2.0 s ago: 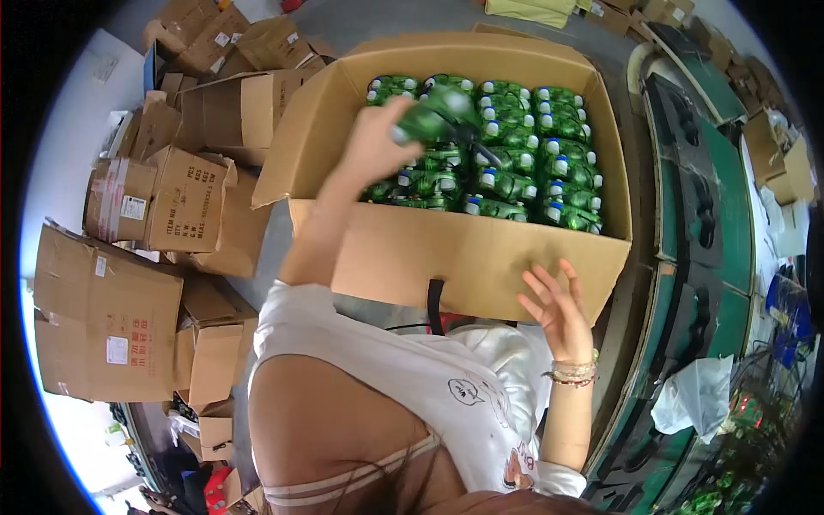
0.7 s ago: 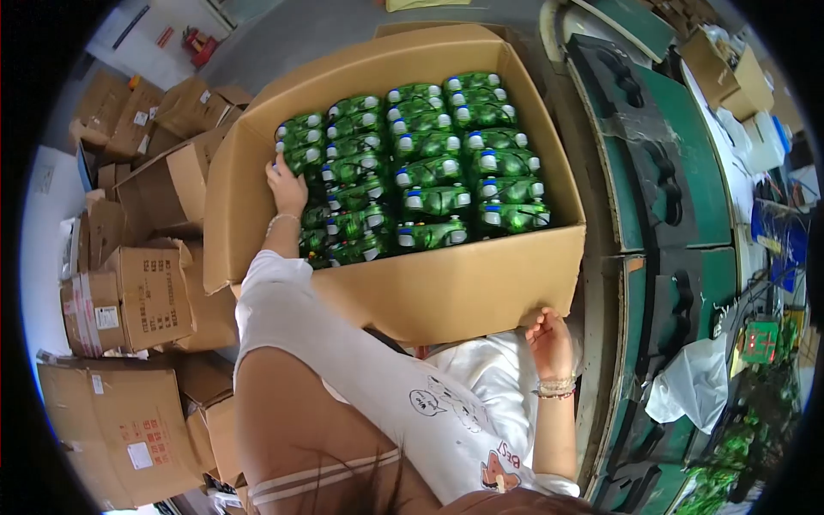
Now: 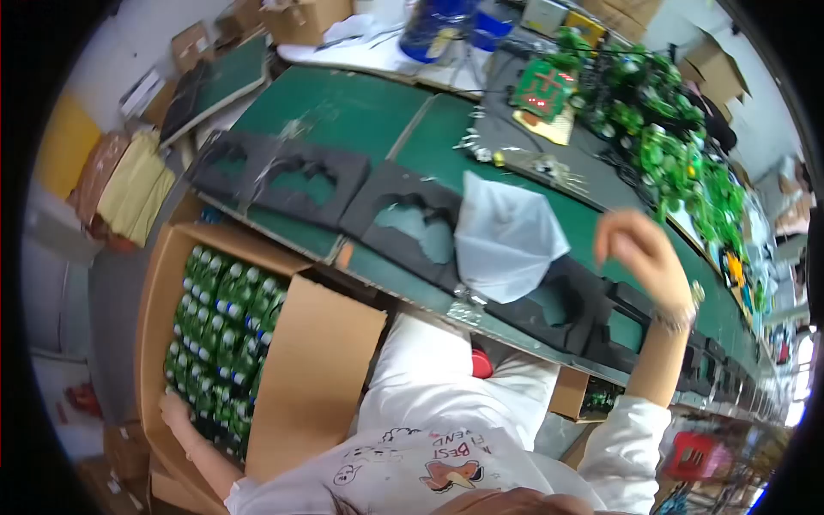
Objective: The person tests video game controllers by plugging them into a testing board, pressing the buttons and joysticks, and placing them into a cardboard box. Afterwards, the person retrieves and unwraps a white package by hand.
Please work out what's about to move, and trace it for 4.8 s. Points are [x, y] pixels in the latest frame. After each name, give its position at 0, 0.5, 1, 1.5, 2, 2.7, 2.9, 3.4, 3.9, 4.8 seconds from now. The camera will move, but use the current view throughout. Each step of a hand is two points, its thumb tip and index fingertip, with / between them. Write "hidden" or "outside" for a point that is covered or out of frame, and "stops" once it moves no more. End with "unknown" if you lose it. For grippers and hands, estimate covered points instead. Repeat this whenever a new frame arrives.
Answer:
translucent green game controller: hidden [673, 160] [673, 160] [650, 190] [615, 181] [600, 195] [594, 205] [577, 185] [594, 143] [447, 328]
left hand: [179, 401]/[174, 393] [222, 280]/[221, 251] [265, 247]/[270, 224] [402, 205]/[422, 185] [600, 210]/[586, 176] [595, 207]/[614, 163] [620, 230]/[618, 162] [610, 195]/[614, 163] [612, 170]/[628, 145] [414, 305]/[446, 266]
right hand: [615, 245]/[604, 238] [640, 211]/[650, 201] [639, 250]/[645, 253] [730, 264]/[720, 265] [717, 197]/[715, 198] [747, 210]/[731, 192] [724, 180]/[702, 163] [623, 184]/[624, 172] [668, 167]/[667, 165] [543, 185]/[541, 204]

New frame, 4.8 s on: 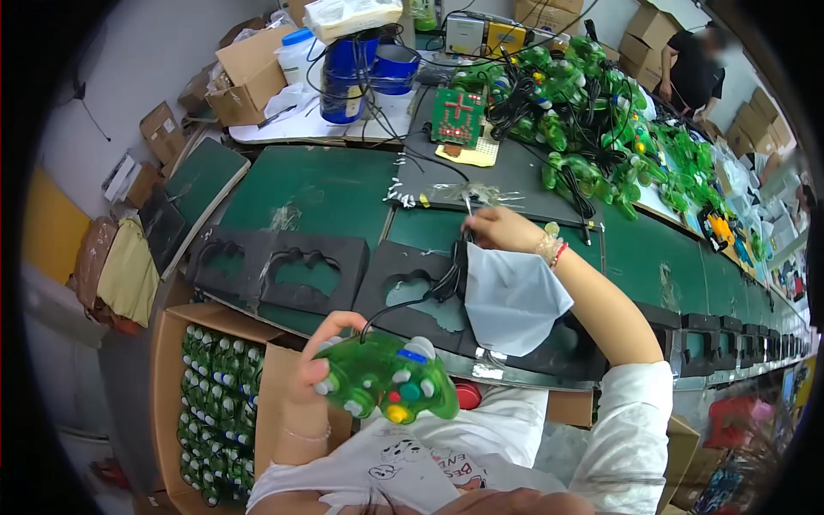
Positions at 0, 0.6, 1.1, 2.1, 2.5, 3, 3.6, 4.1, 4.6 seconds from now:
translucent green game controller: [384, 376] [394, 357] [410, 356] [443, 338] [452, 339] [457, 339] [465, 337] [464, 338] [471, 339]
left hand: [320, 364]/[360, 323] [351, 345]/[374, 320] [369, 342]/[389, 320] [366, 324]/[400, 311] [381, 329]/[407, 319] [386, 329]/[411, 318] [385, 321]/[411, 296] [383, 321]/[413, 298] [397, 324]/[421, 303]
right hand: [465, 215]/[471, 234] [469, 213]/[486, 218] [466, 205]/[488, 217] [474, 350]/[480, 318] [482, 349]/[486, 319] [482, 354]/[489, 319] [482, 368]/[506, 314] [511, 346]/[508, 314] [496, 356]/[507, 310]

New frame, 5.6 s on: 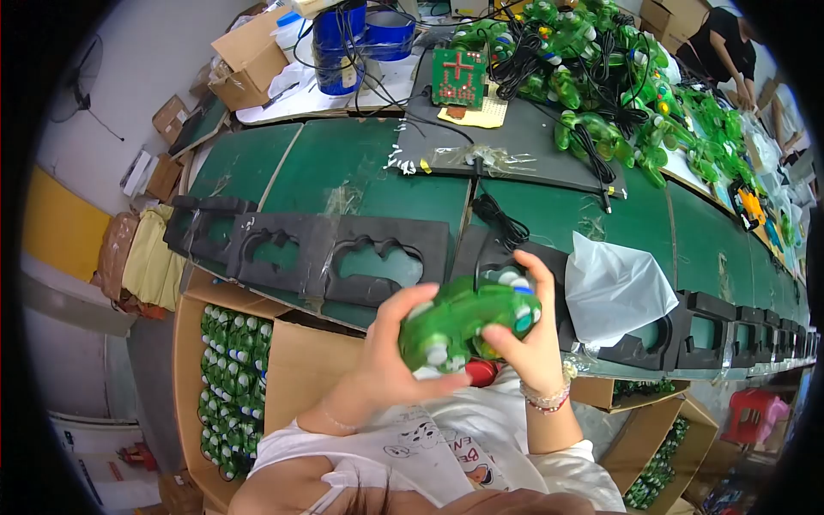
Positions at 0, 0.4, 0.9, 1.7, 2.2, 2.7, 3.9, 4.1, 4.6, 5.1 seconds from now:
translucent green game controller: [466, 319] [468, 311] [490, 314] [495, 293] [478, 294] [492, 298] [508, 297] [495, 295] [453, 279] [477, 287]
left hand: [463, 366]/[422, 280] [455, 350]/[426, 269] [468, 350]/[439, 266] [463, 297]/[441, 249] [457, 298]/[436, 257] [471, 311]/[459, 248] [495, 327]/[472, 243] [485, 328]/[466, 245] [419, 276]/[420, 240] [457, 295]/[443, 247]
right hand: [481, 332]/[522, 255] [480, 344]/[526, 260] [497, 352]/[553, 262] [506, 338]/[534, 257] [495, 333]/[520, 254] [499, 346]/[536, 263] [510, 336]/[563, 261] [502, 333]/[555, 255] [476, 199]/[500, 183] [484, 198]/[495, 206]

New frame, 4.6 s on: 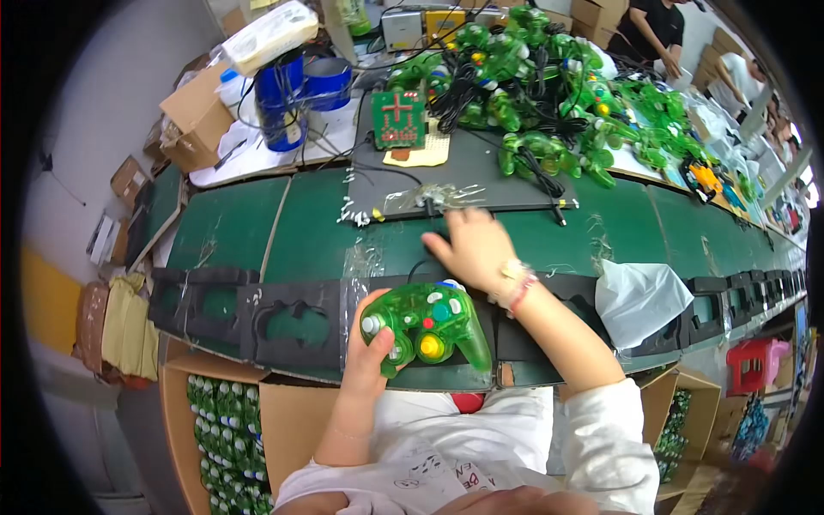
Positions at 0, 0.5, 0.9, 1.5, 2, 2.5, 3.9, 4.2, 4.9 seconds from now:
translucent green game controller: [422, 324] [446, 326] [457, 360] [498, 414] [501, 366] [475, 335] [197, 434] outside outside
left hand: [389, 329]/[385, 291] [428, 339]/[407, 296] [437, 371]/[421, 316] [468, 451]/[482, 379] [494, 366]/[470, 299] [471, 380]/[426, 291] [218, 448]/[179, 421] outside outside
right hand: [431, 242]/[452, 221] [439, 239]/[451, 244] [443, 261]/[442, 272] [522, 388]/[475, 340] [530, 312]/[490, 303] [501, 318]/[502, 281] [375, 415]/[365, 366] [377, 404]/[366, 379] [377, 414]/[372, 404]

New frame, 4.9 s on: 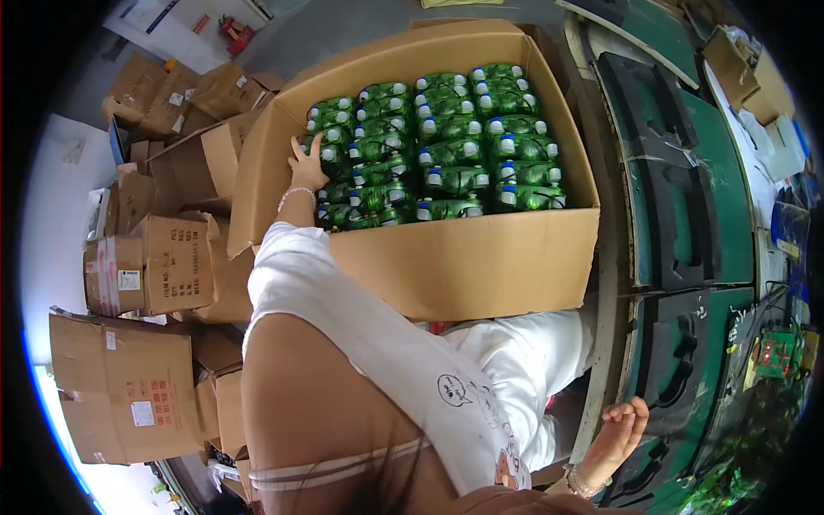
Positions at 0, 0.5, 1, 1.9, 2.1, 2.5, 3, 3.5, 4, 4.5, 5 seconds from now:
translucent green game controller: [753, 446] [753, 446] [753, 446] [743, 479] [738, 490] outside [702, 490] [735, 450] [700, 453] [644, 378] [646, 388]

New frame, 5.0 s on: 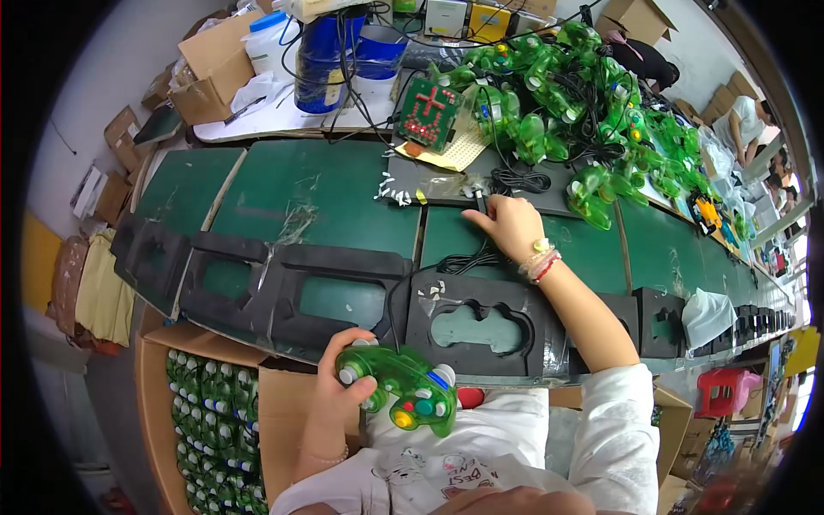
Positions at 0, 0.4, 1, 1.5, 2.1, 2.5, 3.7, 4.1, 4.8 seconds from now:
translucent green game controller: [397, 385] [397, 384] [398, 389] [405, 392] [413, 395] [405, 389] [509, 325] [538, 339] [509, 341]
left hand: [372, 381]/[364, 335] [379, 378]/[374, 333] [381, 376]/[379, 332] [391, 378]/[392, 334] [404, 379]/[404, 335] [417, 378]/[415, 337] [562, 335]/[533, 303] [560, 340]/[542, 309] [522, 339]/[502, 310]
right hand: [471, 213]/[496, 221] [481, 199]/[472, 218] [479, 206]/[465, 213] [475, 205]/[461, 215] [473, 199]/[467, 218] [480, 199]/[486, 218] [591, 346]/[598, 318] [585, 347]/[601, 319] [549, 347]/[564, 316]

